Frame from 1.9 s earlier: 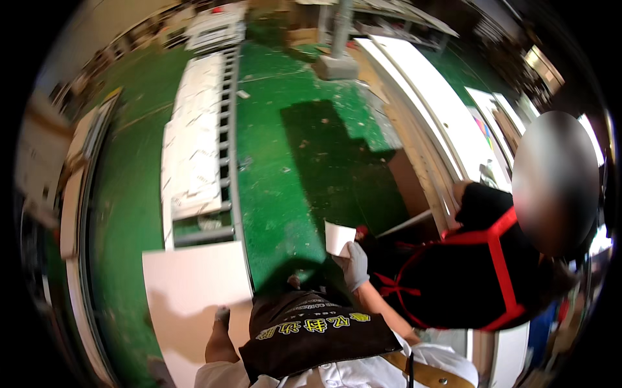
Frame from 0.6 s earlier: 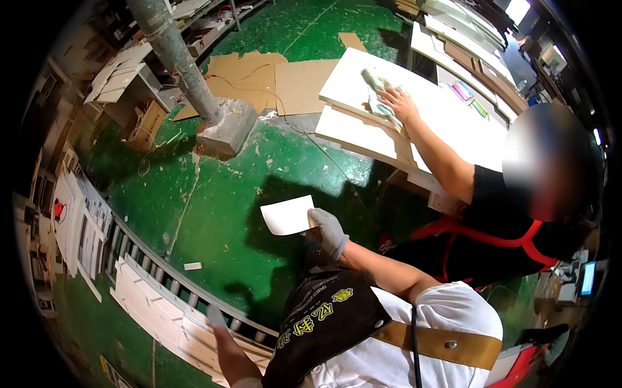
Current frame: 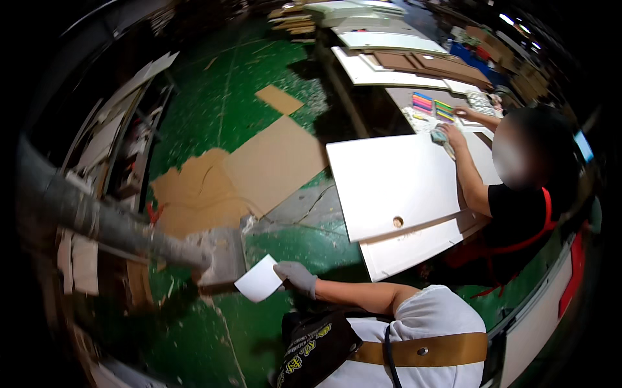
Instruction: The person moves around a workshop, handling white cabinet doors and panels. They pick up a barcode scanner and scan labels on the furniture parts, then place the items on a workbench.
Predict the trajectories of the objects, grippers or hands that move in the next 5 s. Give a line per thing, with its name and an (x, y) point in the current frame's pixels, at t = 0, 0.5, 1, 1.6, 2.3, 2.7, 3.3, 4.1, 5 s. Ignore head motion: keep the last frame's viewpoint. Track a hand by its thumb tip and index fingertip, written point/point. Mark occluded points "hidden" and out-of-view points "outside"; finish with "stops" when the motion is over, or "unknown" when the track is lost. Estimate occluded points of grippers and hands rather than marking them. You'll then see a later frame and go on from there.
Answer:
white paper label sheet: (259, 278) (265, 191) (277, 125) (306, 103) (322, 55) (342, 16) hidden hidden (325, 18)
plastic-wrapped bundle of white doors: (340, 7) (340, 7) (340, 7) (340, 7) (340, 7) (340, 7) (340, 7) (330, 13) (338, 21)
left hand: (273, 345)/(275, 344) (205, 273)/(211, 276) (212, 171)/(211, 175) (233, 143)/(234, 147) (257, 79)/(258, 81) (248, 88)/(248, 92) (261, 60)/(261, 62) (303, 20)/(308, 21) (307, 22)/(309, 23)
right hand: (275, 266)/(271, 271) (281, 187)/(278, 192) (289, 125)/(285, 129) (312, 102)/(309, 105) (325, 54)/(326, 55) (344, 17)/(343, 19) (318, 15)/(323, 11) (315, 13)/(324, 12) (332, 20)/(333, 25)

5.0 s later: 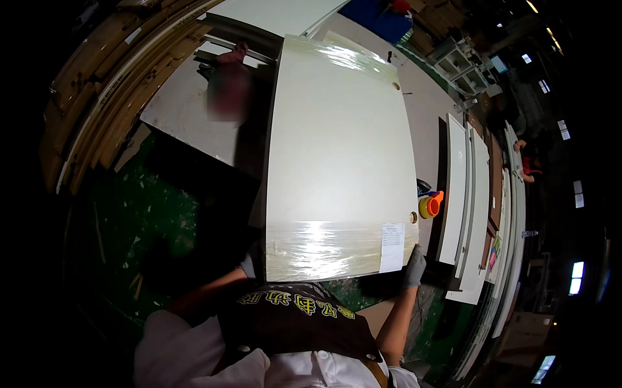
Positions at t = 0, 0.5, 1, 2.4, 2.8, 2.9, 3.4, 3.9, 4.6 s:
white paper label sheet: (392, 247) (381, 246) (308, 239) hidden hidden hidden hidden hidden hidden
plastic-wrapped bundle of white doors: (338, 160) (335, 174) (338, 163) (356, 140) stops
orange and blue tape dispenser: (431, 204) (431, 204) (431, 204) (387, 136) stops
left hand: (277, 247)/(288, 246) (245, 249)/(256, 248) (232, 255)/(241, 251) (154, 238)/(162, 230) (131, 209)/(131, 202) (116, 195)/(116, 192) (108, 225)/(110, 230) (113, 113)/(111, 117) (169, 55)/(167, 58)
right hand: (420, 246)/(410, 243) (417, 254)/(406, 247) (424, 225)/(421, 221) (393, 160)/(404, 154) (296, 56)/(314, 34) (268, 41)/(288, 25) (271, 25)/(295, 32) (277, 30)/(303, 35) (303, 4)/(323, 9)

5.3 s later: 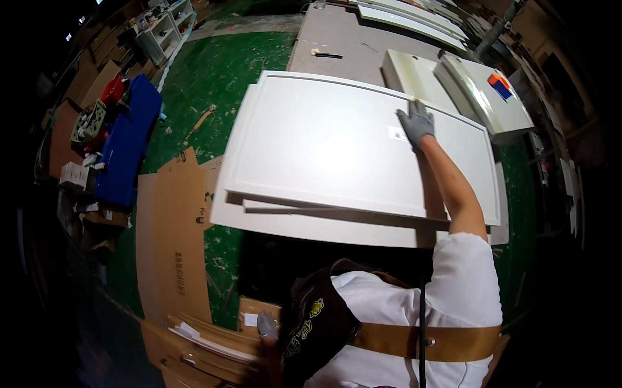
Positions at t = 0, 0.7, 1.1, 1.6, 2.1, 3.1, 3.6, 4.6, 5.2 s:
long white door with hinge holes: hidden (397, 7) (397, 7) (397, 7) (397, 7) (397, 7) (397, 7) (384, 7) (386, 14)
left hand: (264, 310)/(265, 318) (184, 258)/(185, 264) (164, 208)/(165, 213) (222, 121)/(224, 122) (314, 76)/(323, 73) (332, 23)/(339, 18) outside outside/(357, 4) (354, 4)/(360, 6)
right hand: (400, 113)/(413, 101) (369, 109)/(392, 106) (351, 127)/(378, 127) (340, 133)/(365, 133) (324, 128)/(346, 132) (343, 49)/(357, 49) (340, 11)/(345, 16) (372, 31)/(372, 38) (375, 30)/(372, 36)

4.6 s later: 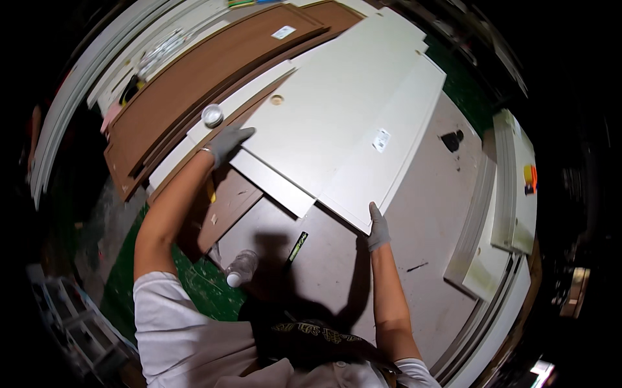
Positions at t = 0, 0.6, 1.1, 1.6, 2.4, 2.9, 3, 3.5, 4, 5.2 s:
long white door with hinge holes: (326, 107) (345, 125) (361, 107) (369, 117) stops
long white door with barcode label: (394, 145) (413, 121) (412, 133) (410, 161) stops
white framed door with barcode label: (501, 325) (501, 325) (501, 325) (501, 325) (491, 334) (492, 326) (494, 324) (484, 340) (454, 358) (372, 352)
left hand: (251, 133)/(250, 132) (288, 181)/(280, 152) (267, 163)/(269, 139) (251, 142)/(251, 123) (368, 320)/(369, 301) (376, 344)/(375, 330) (376, 344)/(374, 332) (419, 369)/(417, 358) (418, 382)/(417, 375) (303, 384)/(303, 375)
right hand: (370, 203)/(364, 201) (376, 202)/(365, 201) (360, 191)/(357, 199) (355, 197)/(347, 198) (440, 380)/(437, 372) (451, 377)/(448, 371) (451, 376)/(449, 369) (437, 378)/(435, 373) outside (396, 382)/(395, 374)

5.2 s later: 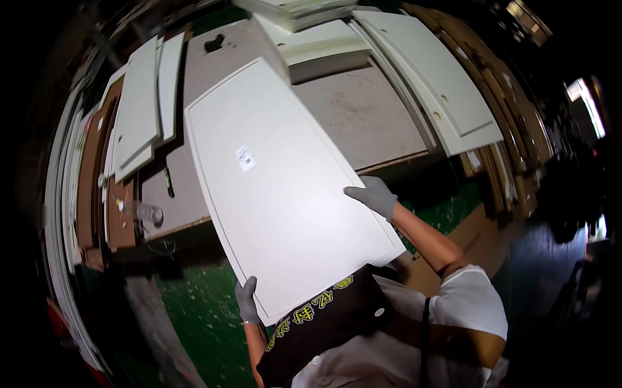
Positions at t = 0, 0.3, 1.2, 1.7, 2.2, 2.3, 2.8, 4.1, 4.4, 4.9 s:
white framed door with barcode label: (277, 189) (271, 190) (248, 160) (243, 155) (218, 165) (220, 157) (227, 161) (242, 156) stops
white door with hinge holes: (432, 68) (432, 68) (432, 68) (432, 68) (432, 68) (432, 68) (432, 68) (436, 85) (439, 77) (435, 84)
left hand: (254, 278)/(254, 271) (238, 273)/(243, 267) (241, 261)/(254, 254) (263, 238)/(274, 224) (225, 257)/(237, 245) (224, 255)/(236, 244) (240, 250)/(250, 239) (392, 150)/(387, 150) (422, 121)/(411, 121) (395, 139)/(390, 147)
right hand: (347, 189)/(346, 187) (328, 193)/(335, 192) (389, 171)/(389, 163) (379, 171)/(374, 166) (272, 188)/(259, 179) (251, 177)/(240, 166) (303, 112)/(303, 102) (476, 108)/(482, 107) (472, 117)/(478, 114) (457, 154)/(458, 153)

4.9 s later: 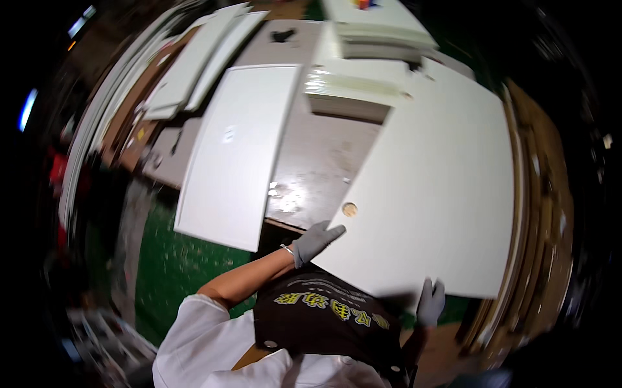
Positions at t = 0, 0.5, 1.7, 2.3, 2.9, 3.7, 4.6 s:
white door with hinge holes: (432, 194) (372, 196) (179, 119) (176, 88) (178, 75) stops
large white door with hinge holes: (423, 231) (423, 231) (423, 231) (423, 231) (423, 231) (423, 231) (448, 198)
left hand: (345, 228)/(344, 230) (286, 245)/(288, 240) (163, 176)/(171, 176) (161, 152)/(174, 147) (201, 180)/(212, 180) (369, 236)/(376, 240) (384, 238)/(388, 242)
right hand: (425, 281)/(433, 278) (402, 259)/(401, 255) (224, 133)/(248, 136) (204, 101)/(213, 105) (224, 125)/(232, 122) (496, 273)/(504, 276) (480, 292)/(474, 299)

